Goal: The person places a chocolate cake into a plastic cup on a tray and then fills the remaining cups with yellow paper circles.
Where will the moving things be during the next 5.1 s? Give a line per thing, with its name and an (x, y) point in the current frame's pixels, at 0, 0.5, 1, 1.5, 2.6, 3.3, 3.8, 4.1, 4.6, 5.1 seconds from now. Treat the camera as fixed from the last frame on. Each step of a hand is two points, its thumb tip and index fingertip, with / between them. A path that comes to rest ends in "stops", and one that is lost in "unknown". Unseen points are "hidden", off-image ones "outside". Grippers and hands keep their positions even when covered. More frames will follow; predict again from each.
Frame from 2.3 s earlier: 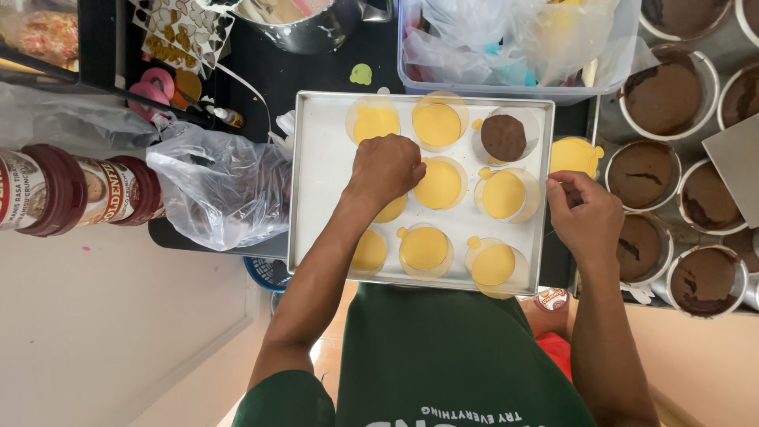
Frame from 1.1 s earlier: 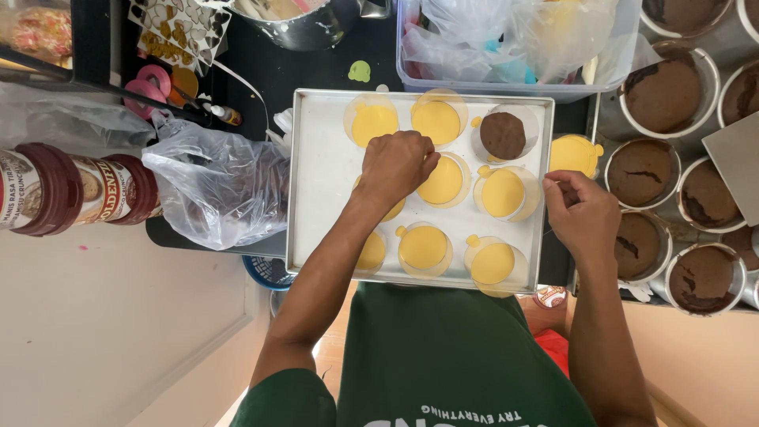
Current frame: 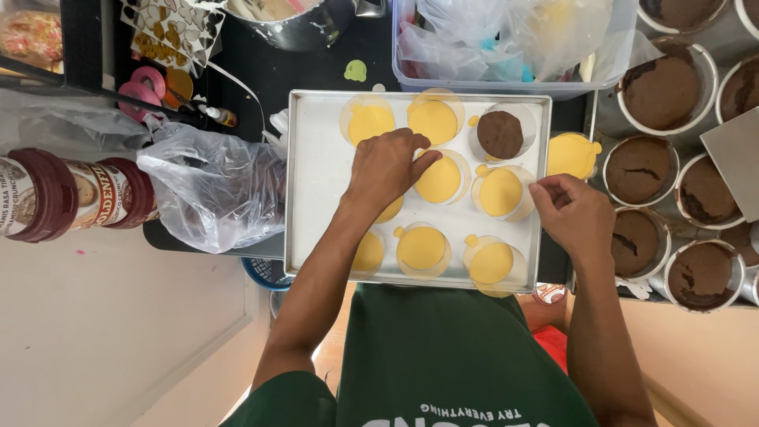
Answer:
clear plastic cake collar: (387, 205) (387, 205) (387, 205) (375, 197) (363, 198) (373, 199) stops
left hand: (438, 156)/(423, 149) (375, 146)/(364, 143) (354, 172)/(346, 169) (357, 181)/(355, 175) (339, 181)/(331, 181) (356, 183)/(348, 186) (363, 181)/(344, 175) (338, 191)/(326, 196) (339, 266)/(329, 274) (339, 245)/(337, 237)
right hand: (534, 187)/(541, 186) (531, 189)/(543, 193) (538, 186)/(545, 186) (538, 186)/(544, 186) (545, 183)/(552, 181) (547, 184)/(552, 183) (548, 183)/(553, 183) (549, 183)/(554, 182) (546, 180)/(551, 179) (558, 178)/(562, 177)

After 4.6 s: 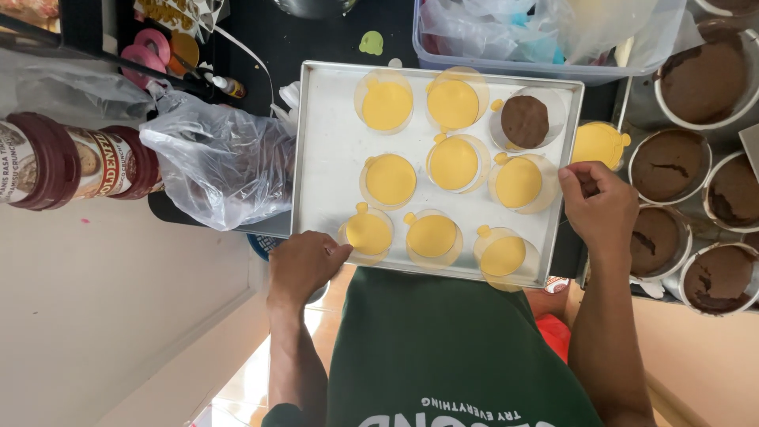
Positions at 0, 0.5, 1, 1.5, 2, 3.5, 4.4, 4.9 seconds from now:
left hand: (346, 249)/(335, 257) (347, 228)/(345, 219) (356, 233)/(344, 227) (354, 219)/(350, 213) (358, 220)/(355, 209) (418, 217)/(431, 190) (382, 201)/(364, 173) (377, 197)/(361, 173)
right hand: (564, 172)/(569, 171) (576, 170)/(580, 170) (579, 171)/(582, 172) (578, 172)/(581, 173) (579, 172)/(582, 173) (566, 195)/(565, 201) (469, 225)/(462, 211) (438, 224)/(438, 216)

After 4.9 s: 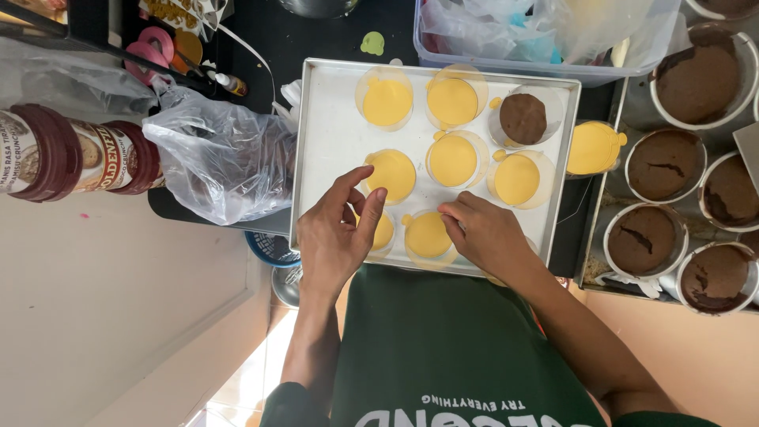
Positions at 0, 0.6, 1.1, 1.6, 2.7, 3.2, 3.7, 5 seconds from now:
clear plastic cake collar: (512, 256) (512, 256) (512, 256) (518, 252) (533, 266) (574, 248) (613, 242) (527, 240)
left hand: (384, 192)/(368, 168) (387, 188)/(373, 165) (399, 187)/(386, 164) (455, 210)/(445, 184) (508, 252)/(493, 246) (519, 307)/(502, 294) (530, 296)/(506, 242) (476, 292)/(449, 279)
right hand: (443, 220)/(444, 212) (451, 226)/(454, 220) (548, 227)/(549, 217) (542, 240)/(540, 229) (541, 249)/(542, 222) (602, 252)/(601, 233) (644, 239)/(644, 226) (552, 230)/(556, 215)

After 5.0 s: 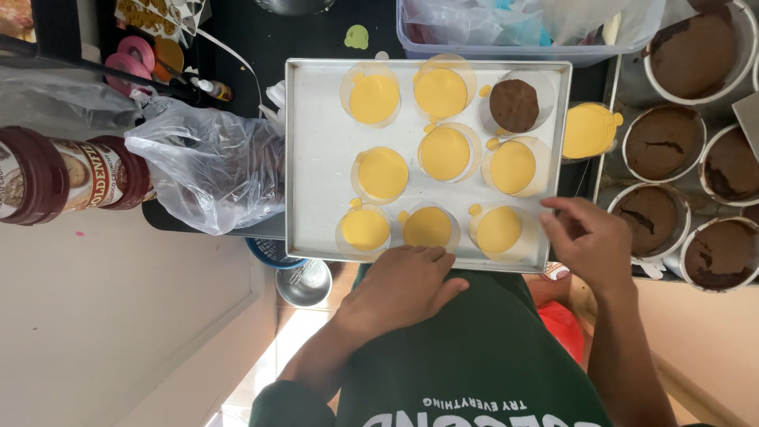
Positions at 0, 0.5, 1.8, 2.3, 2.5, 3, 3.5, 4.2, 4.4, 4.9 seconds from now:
clear plastic cake collar: (510, 230) (494, 230) stops
left hand: (465, 286)/(438, 275) (465, 281)/(442, 268) (462, 279)/(443, 261) (418, 243)/(417, 226) (396, 177)/(400, 161) (433, 98)/(434, 51) (416, 83)/(433, 51) (407, 83)/(421, 50) (409, 80)/(424, 48) (395, 79)/(404, 43)
right hand: (541, 218)/(544, 203) (566, 119)/(570, 107) (499, 131)/(501, 76) (553, 124)/(576, 84) (530, 157)/(535, 140) (431, 183)/(442, 113) (424, 180)/(441, 106) (405, 190)/(425, 164) stops

